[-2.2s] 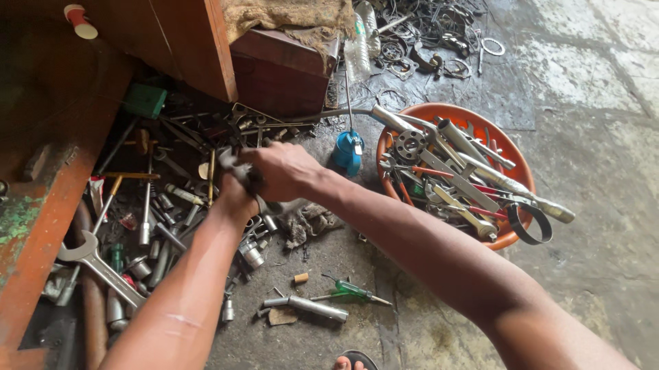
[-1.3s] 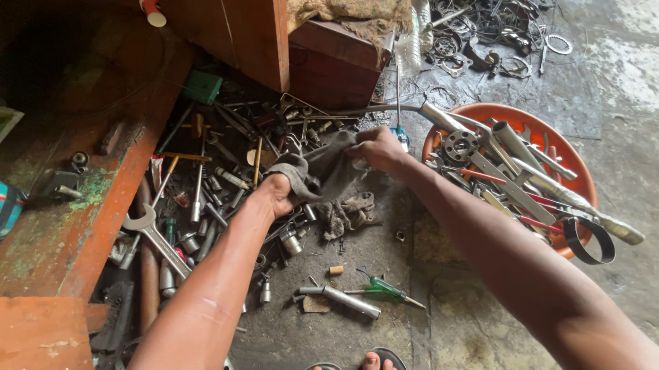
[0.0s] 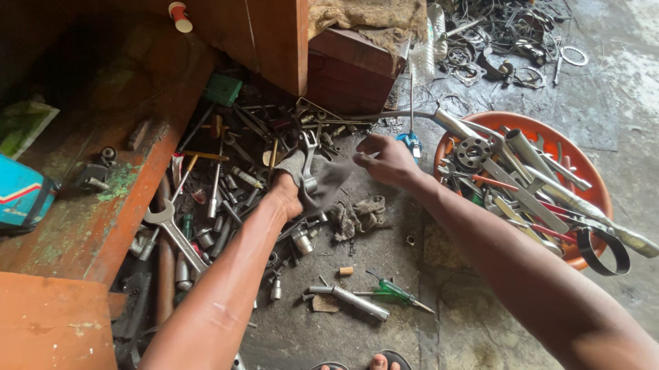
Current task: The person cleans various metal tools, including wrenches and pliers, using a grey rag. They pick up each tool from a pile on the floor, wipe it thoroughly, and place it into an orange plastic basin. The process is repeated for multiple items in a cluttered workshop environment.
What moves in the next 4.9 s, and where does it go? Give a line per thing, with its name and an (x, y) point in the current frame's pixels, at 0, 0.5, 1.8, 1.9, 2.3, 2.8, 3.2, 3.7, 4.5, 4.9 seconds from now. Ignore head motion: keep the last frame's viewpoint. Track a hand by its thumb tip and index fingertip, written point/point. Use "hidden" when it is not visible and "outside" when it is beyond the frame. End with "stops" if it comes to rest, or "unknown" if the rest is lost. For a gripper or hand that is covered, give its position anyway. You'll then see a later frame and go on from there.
grey rag: (313, 178) (309, 177) (309, 162) (307, 162) (300, 172) (289, 187) (286, 179) (298, 179) (294, 181) (250, 184)
metal pliers: (308, 162) (305, 145) (326, 152) (326, 155) (321, 167) (297, 168) (310, 164) (328, 171) (329, 171) (438, 148)
left hand: (300, 155)/(317, 166) (313, 159)/(314, 162) (320, 162)/(324, 160) (317, 159)/(322, 157) (304, 153)/(308, 151) (290, 166)/(295, 164) (282, 160)/(288, 161) (290, 157)/(297, 162) (292, 154)/(296, 155) (246, 160)/(252, 163)
right hand: (354, 158)/(358, 150) (320, 174)/(331, 156) (330, 168)/(334, 167) (326, 170)/(332, 168) (315, 173)/(324, 161) (300, 183)/(309, 167) (312, 176)/(310, 168) (330, 177)/(328, 163) (338, 174)/(335, 170) (445, 159)/(446, 145)

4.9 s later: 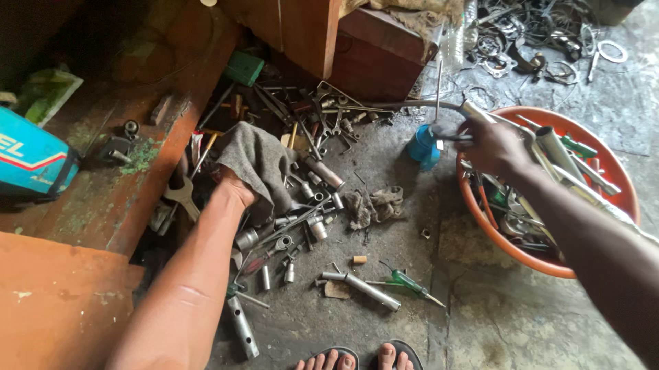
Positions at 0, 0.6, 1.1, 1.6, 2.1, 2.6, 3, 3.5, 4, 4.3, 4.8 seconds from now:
grey rag: (257, 164) (279, 163) (255, 171) (239, 186) (249, 181) (290, 173) (315, 163) (298, 159) (300, 153) (307, 167) (331, 149)
metal pliers: (451, 137) (521, 142) hidden hidden hidden hidden hidden hidden hidden hidden hidden
thick cylindrical metal punch: (324, 172) (324, 172) (324, 172) (304, 176) (296, 174) (279, 164) (302, 159) (308, 155) (313, 151) (313, 141) (314, 123)
left hand: (255, 140)/(260, 143) (276, 130)/(283, 135) (242, 139)/(252, 149) (224, 161)/(236, 167) (236, 152)/(255, 164) (261, 143)/(285, 151) (296, 142)/(318, 145) (275, 138)/(293, 149) (275, 136)/(290, 140) (268, 135)/(283, 135) (312, 135)/(327, 133)
right hand: (457, 148)/(459, 134) (524, 168)/(532, 169) (375, 163)/(366, 161) (317, 195)/(328, 189) (320, 190)/(315, 193) (304, 150)/(308, 162) (330, 133)/(325, 142) (303, 178)/(306, 148) (302, 160)/(309, 156) (320, 153)/(310, 170) (341, 122)/(330, 133)

